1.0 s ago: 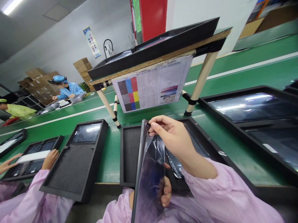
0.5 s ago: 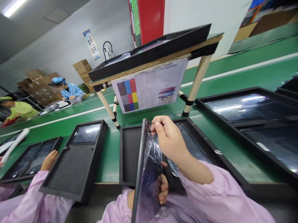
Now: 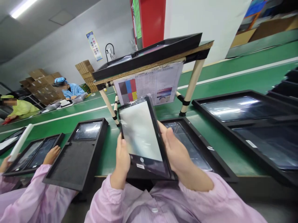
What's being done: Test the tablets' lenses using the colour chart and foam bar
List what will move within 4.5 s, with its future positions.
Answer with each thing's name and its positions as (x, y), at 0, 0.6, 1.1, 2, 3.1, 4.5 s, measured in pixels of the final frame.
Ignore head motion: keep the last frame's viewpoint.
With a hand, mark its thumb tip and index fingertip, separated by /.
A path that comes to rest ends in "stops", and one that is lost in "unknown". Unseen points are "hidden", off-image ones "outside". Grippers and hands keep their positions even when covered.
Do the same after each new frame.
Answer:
black tablet in protective film: (142, 138) (146, 127) (146, 129) (149, 130) (149, 130) (147, 129)
left hand: (124, 139)/(125, 132) (146, 160)/(116, 136) (148, 160)/(116, 140) (151, 162)/(120, 139) (150, 162)/(118, 142) (150, 157)/(121, 142)
right hand: (167, 125)/(147, 119) (175, 124)/(159, 117) (176, 127)/(156, 126) (180, 130)/(160, 126) (179, 129)/(159, 124) (176, 129)/(159, 127)

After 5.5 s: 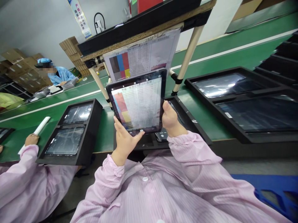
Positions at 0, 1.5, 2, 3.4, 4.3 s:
black tablet in protective film: (138, 104) (139, 87) (144, 101) (139, 100) (138, 101)
left hand: (143, 131)/(114, 117) (142, 131)/(97, 109) (144, 144)/(100, 124) (143, 138)/(106, 117) (143, 138)/(106, 117)
right hand: (165, 100)/(151, 102) (188, 77)/(160, 81) (189, 99)/(170, 97) (173, 97)/(154, 99) (173, 97)/(155, 98)

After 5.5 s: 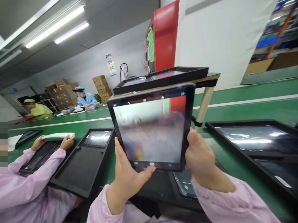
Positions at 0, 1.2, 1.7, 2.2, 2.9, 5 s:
black tablet in protective film: (151, 129) (140, 148) (153, 162) (145, 164) (155, 162) (153, 151)
black tablet in protective film: (185, 183) (185, 183) (185, 183) (185, 183) (185, 183) (173, 146)
left hand: (148, 163)/(113, 139) (110, 155)/(111, 143) (130, 153)/(129, 147) (131, 156)/(130, 154) (134, 157)/(134, 153) (165, 171)/(144, 146)
right hand: (189, 129)/(173, 127) (179, 141)/(169, 119) unknown

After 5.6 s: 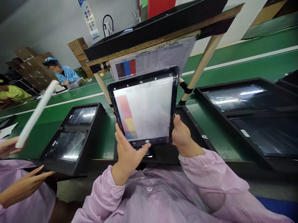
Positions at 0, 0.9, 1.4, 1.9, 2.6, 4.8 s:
black tablet in protective film: (145, 110) (138, 122) (164, 129) (176, 136) outside outside
left hand: (147, 142)/(115, 124) (113, 131)/(110, 120) (140, 126)/(133, 121) (156, 139)/(154, 129) (134, 139)/(133, 134) (126, 147)/(129, 144)
right hand: (175, 113)/(154, 111) (181, 121)/(164, 105) (201, 109)/(192, 93) unknown

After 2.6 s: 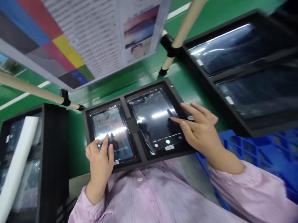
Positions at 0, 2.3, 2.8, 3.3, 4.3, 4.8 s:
black two-slot foam tray: (133, 129) hidden hidden hidden (279, 60) (279, 60)
black two-slot foam tray: (21, 158) (21, 158) (35, 155) (46, 153) (97, 140) (124, 134)
black tablet in protective film: (20, 185) (20, 185) (36, 179) (60, 170) (123, 138) (149, 125)
black tablet in protective film: (22, 135) (22, 135) (37, 128) (34, 134) (72, 140) (101, 145)
white foam bar: (17, 167) (17, 167) (32, 153) (43, 161) (138, 126) (131, 121)
left hand: (110, 145)/(109, 135) (99, 169)/(105, 154) outside (14, 214)/outside (159, 141)/(158, 138) (156, 132)/(158, 125)

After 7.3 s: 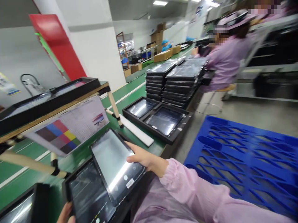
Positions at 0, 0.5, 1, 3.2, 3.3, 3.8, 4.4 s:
black tablet in protective film: (117, 164) (86, 154) (93, 151) (123, 160) stops
black tablet in protective film: (88, 195) (88, 195) (88, 195) (82, 191) (81, 181) (79, 182) (75, 184)
right hand: (123, 161)/(116, 143) (105, 149)/(96, 157) (109, 149)/(100, 156) (94, 193)/(99, 180) (93, 195)/(97, 180) unknown

